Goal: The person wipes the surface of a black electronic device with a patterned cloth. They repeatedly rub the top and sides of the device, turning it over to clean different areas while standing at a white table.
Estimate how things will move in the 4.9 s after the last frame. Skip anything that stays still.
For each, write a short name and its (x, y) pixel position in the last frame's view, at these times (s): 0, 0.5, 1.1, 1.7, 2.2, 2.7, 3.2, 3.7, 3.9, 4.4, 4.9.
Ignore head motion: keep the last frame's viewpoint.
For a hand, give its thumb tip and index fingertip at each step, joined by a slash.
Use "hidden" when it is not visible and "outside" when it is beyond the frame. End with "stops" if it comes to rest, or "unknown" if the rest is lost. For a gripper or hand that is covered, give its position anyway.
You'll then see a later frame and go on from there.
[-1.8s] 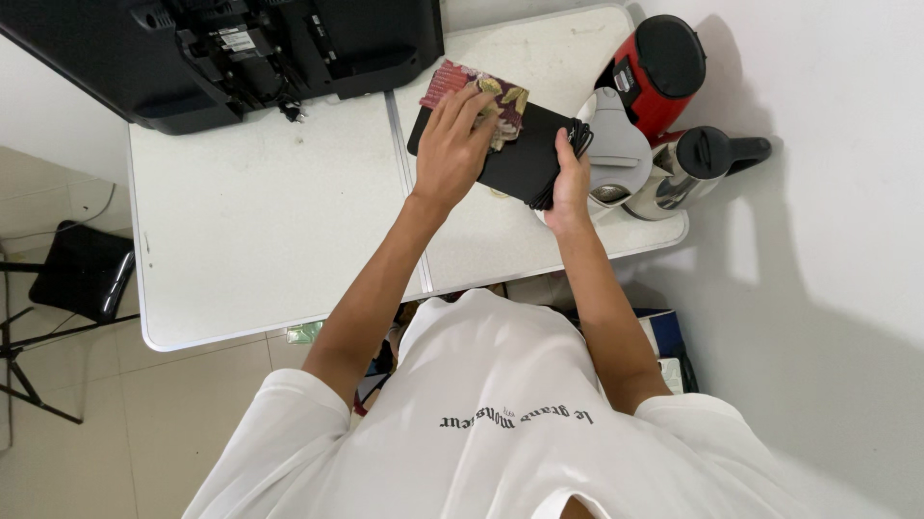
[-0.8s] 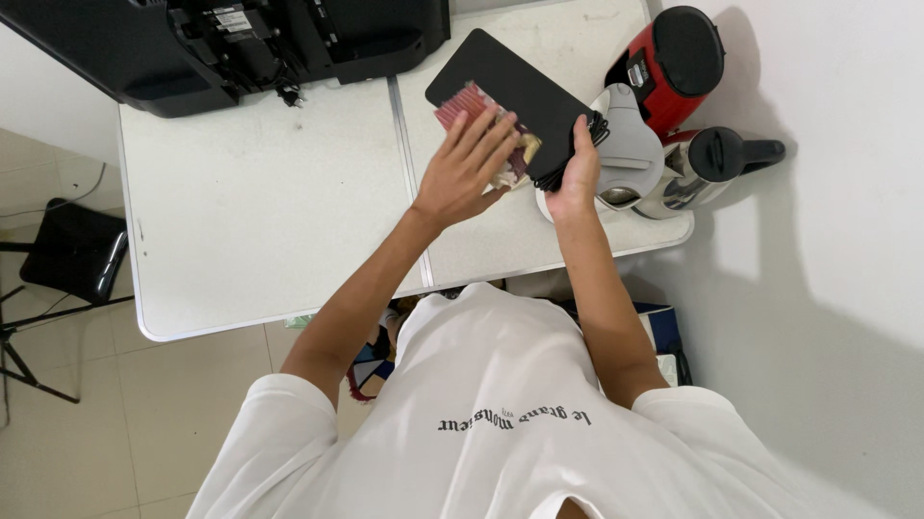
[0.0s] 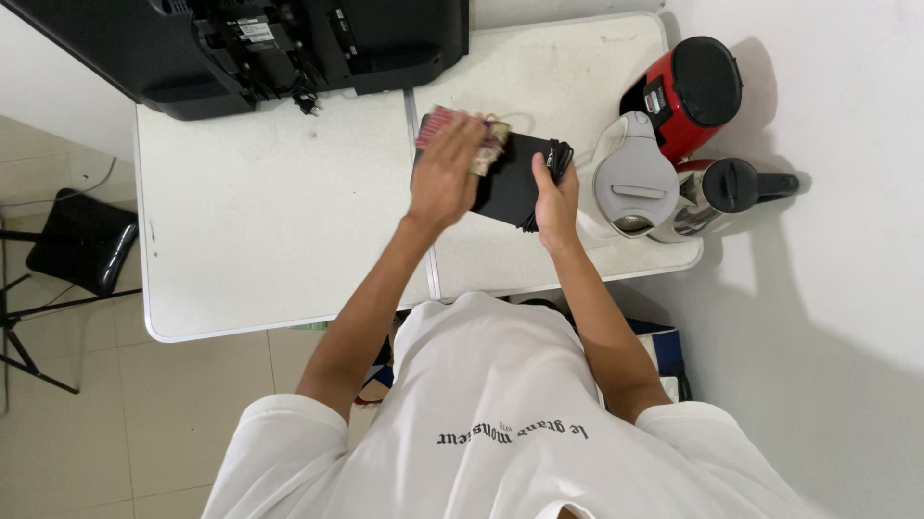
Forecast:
black electronic device with wrapped cord: (495, 176) (480, 189) (480, 198) (486, 194) (484, 191) (479, 190) (479, 190) (506, 163) (502, 125) (497, 115) (497, 127)
red floral patterned cloth: (463, 138) (448, 156) (482, 166) (491, 168) (475, 157) (459, 151) (443, 154) (445, 133) (488, 157) (471, 147) (440, 143)
left hand: (470, 160)/(486, 128) (440, 170)/(449, 140) (473, 186)/(485, 155) (486, 190)/(493, 152) (466, 175)/(473, 147) (453, 168)/(456, 153) (439, 170)/(435, 169) (455, 174)/(469, 119) (492, 199)/(510, 150) (478, 172)/(488, 129) (464, 162)/(461, 121)
right hand: (539, 156)/(536, 152) (525, 166)/(528, 167) (524, 177)/(525, 176) (532, 171)/(534, 174) (530, 169)/(533, 169) (523, 166)/(526, 169) (523, 165)/(525, 167) (558, 146)/(555, 143) (571, 127)/(567, 120) (569, 111)/(556, 107) (561, 108)/(548, 109)

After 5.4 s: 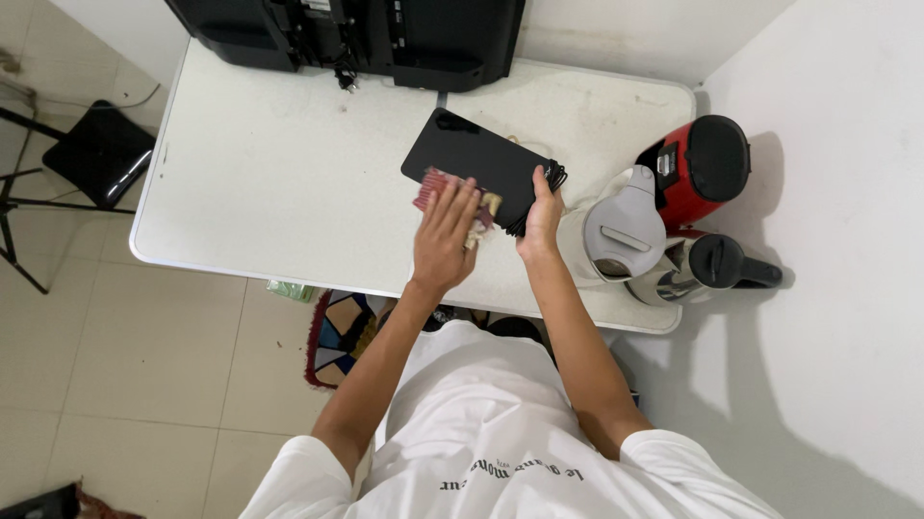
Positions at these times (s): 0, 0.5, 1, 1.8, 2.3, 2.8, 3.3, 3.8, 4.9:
black electronic device with wrapped cord: (482, 169) (464, 143) (457, 152) (451, 179) (454, 183) (457, 167) (449, 170) (474, 141) (498, 143)
red floral patterned cloth: (458, 202) (465, 201) (395, 138) (466, 150) (469, 153) (457, 151) (451, 150) (468, 161) (409, 126)
left hand: (469, 235)/(474, 192) (475, 229)/(481, 189) (402, 168)/(408, 116) (479, 166)/(475, 150) (481, 167)/(480, 150) (483, 191)/(485, 139) (472, 174)/(480, 142) (482, 224)/(486, 157) (429, 156)/(431, 122)
right hand: (542, 169)/(534, 164) (531, 148)/(508, 145) (514, 149)/(507, 143) (505, 170)/(501, 161) (504, 169)/(502, 163) (518, 163)/(508, 159) (508, 156)/(497, 155) (543, 146)/(528, 144) (565, 159)/(552, 150)

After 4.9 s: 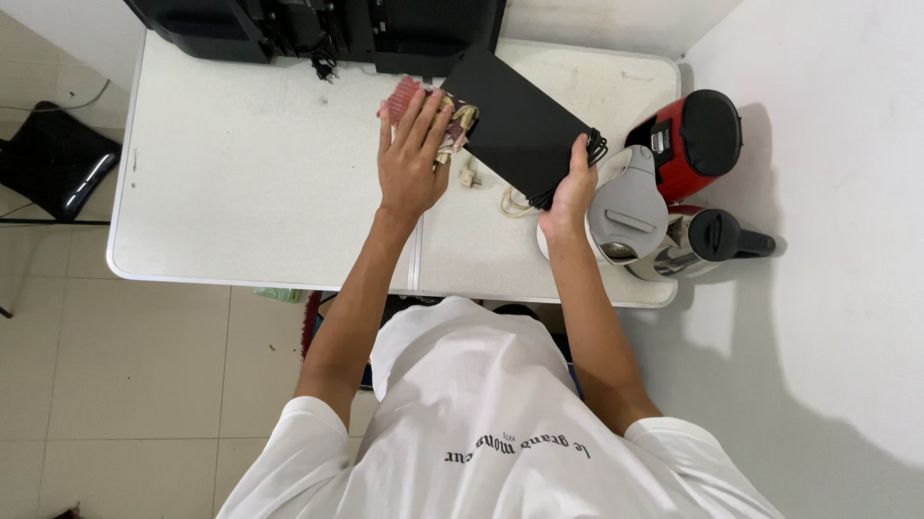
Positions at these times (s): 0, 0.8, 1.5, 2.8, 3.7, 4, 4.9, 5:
black electronic device with wrapped cord: (514, 127) (489, 187) (509, 185) (491, 213) (412, 215) (409, 211) (446, 179) (437, 174)
red floral patterned cloth: (429, 117) (439, 132) (471, 137) (505, 172) (429, 179) (439, 180) (387, 151) (394, 168)
left hand: (450, 146)/(452, 111) (433, 151)/(440, 115) (467, 150)/(471, 122) (505, 188)/(516, 167) (428, 198)/(445, 175) (441, 204)/(449, 182) (396, 190)/(426, 163) (402, 205)/(430, 183)
right hand: (585, 138)/(567, 129) (550, 171)/(538, 168) (567, 168)/(557, 166) (553, 199)/(546, 164) (502, 192)/(470, 181) (497, 189)/(471, 179) (533, 192)/(494, 176) (522, 185)/(485, 171)

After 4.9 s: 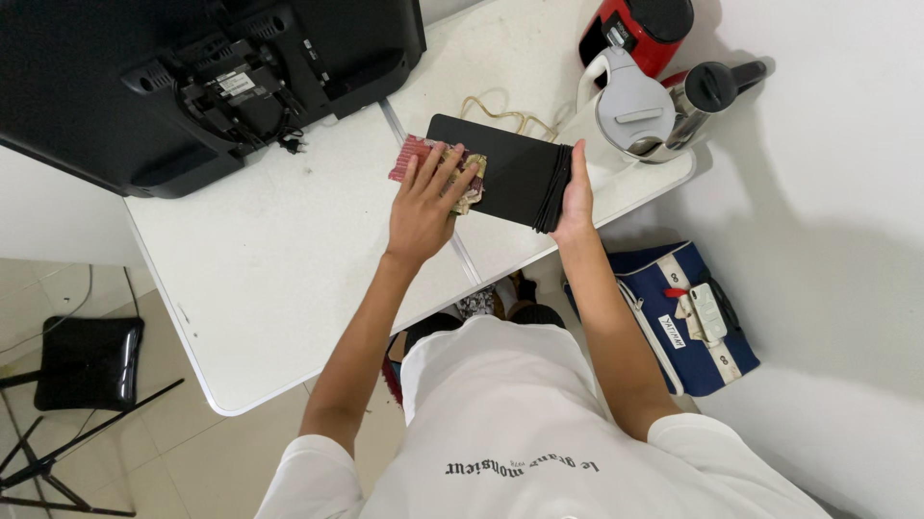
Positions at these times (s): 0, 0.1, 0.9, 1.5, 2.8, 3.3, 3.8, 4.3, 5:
black electronic device with wrapped cord: (494, 173) (484, 172) (485, 155) (484, 152) (461, 175) (470, 192) (490, 211) (495, 187) (507, 167)
red floral patterned cloth: (439, 172) (453, 183) (427, 172) (427, 167) (389, 144) (394, 149) (443, 180) (442, 161) (507, 172)
left hand: (461, 203)/(480, 163) (473, 213)/(494, 178) (447, 198)/(470, 162) (435, 187)/(419, 147) (397, 146)/(392, 136) (414, 152)/(400, 162) (460, 185)/(453, 184) (464, 185)/(474, 143) (526, 220)/(543, 178)
right hand: (582, 142)/(535, 147) (569, 140)/(525, 147) (567, 137)/(527, 136) (564, 147)/(524, 141) (518, 173)/(510, 170) (502, 188)/(509, 172) (527, 194)/(528, 177) (535, 171)/(534, 153) (569, 137)/(553, 138)

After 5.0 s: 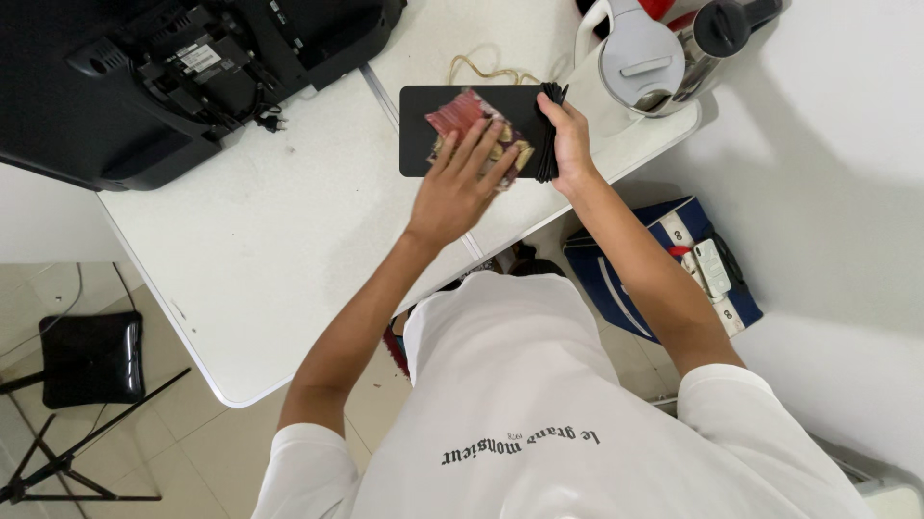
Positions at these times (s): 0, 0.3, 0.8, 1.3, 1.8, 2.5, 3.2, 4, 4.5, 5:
black electronic device with wrapped cord: (481, 131) (478, 119) (470, 121) (468, 116) (461, 146) (455, 175) (442, 178) (440, 141) (438, 135) (446, 132)
red floral patterned cloth: (478, 137) (442, 126) (432, 144) (451, 156) (432, 170) (452, 143) (405, 144) (395, 127) (413, 107) (380, 85)
left hand: (501, 187)/(516, 141) (459, 168)/(477, 128) (442, 172)/(456, 135) (456, 182)/(482, 156) (438, 203)/(458, 171) (454, 166)/(460, 128) (401, 151)/(413, 126) (462, 144)/(424, 120) (458, 153)/(438, 120) (441, 146)/(400, 99)
right hand: (545, 94)/(529, 97) (541, 89)/(528, 91) (533, 105)/(520, 102) (535, 116)/(519, 109) (524, 135)/(515, 124) (504, 149)/(502, 138) (487, 149)/(487, 138) (500, 125)/(497, 116) (500, 124)/(496, 114) (504, 119)/(493, 110)

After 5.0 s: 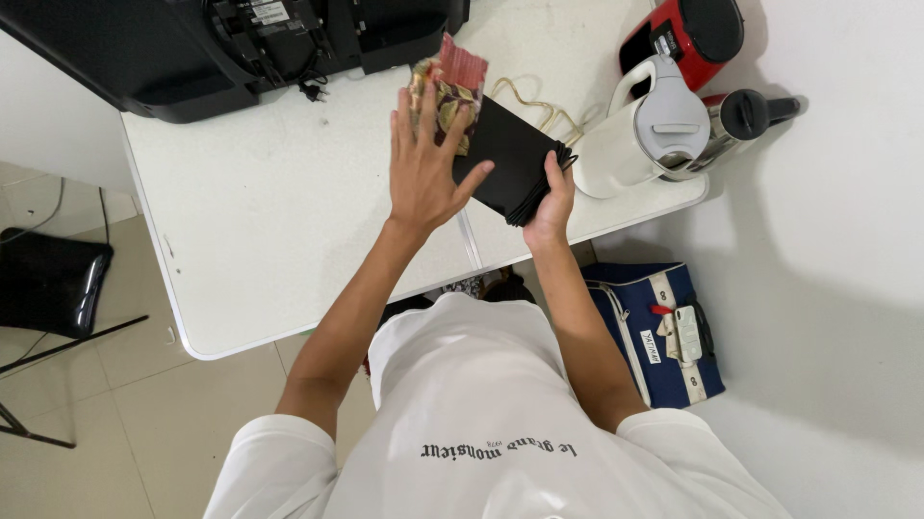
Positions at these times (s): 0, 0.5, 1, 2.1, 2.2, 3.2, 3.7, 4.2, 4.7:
black electronic device with wrapped cord: (494, 151) (484, 170) (515, 170) (542, 159) (540, 163) (570, 140) (554, 137) (526, 131) (483, 142)
red floral patterned cloth: (448, 92) (464, 135) (465, 155) (510, 162) (526, 171) (581, 177) (561, 177) (508, 161) (437, 123)
left hand: (491, 165)/(463, 110) (512, 191)/(496, 114) (450, 184)/(497, 152) (497, 189)/(520, 146) (512, 200)/(537, 157) (571, 200)/(591, 170) (558, 202)/(572, 168) (507, 191)/(514, 149) (446, 149)/(438, 106)
right hand: (554, 153)/(544, 141) (555, 169)/(546, 158) (581, 172)/(560, 164) (604, 165)/(583, 163) (605, 163)/(585, 163) (645, 123)/(622, 128) (630, 131)/(607, 133) (595, 128)/(578, 126) (535, 141)/(537, 124)

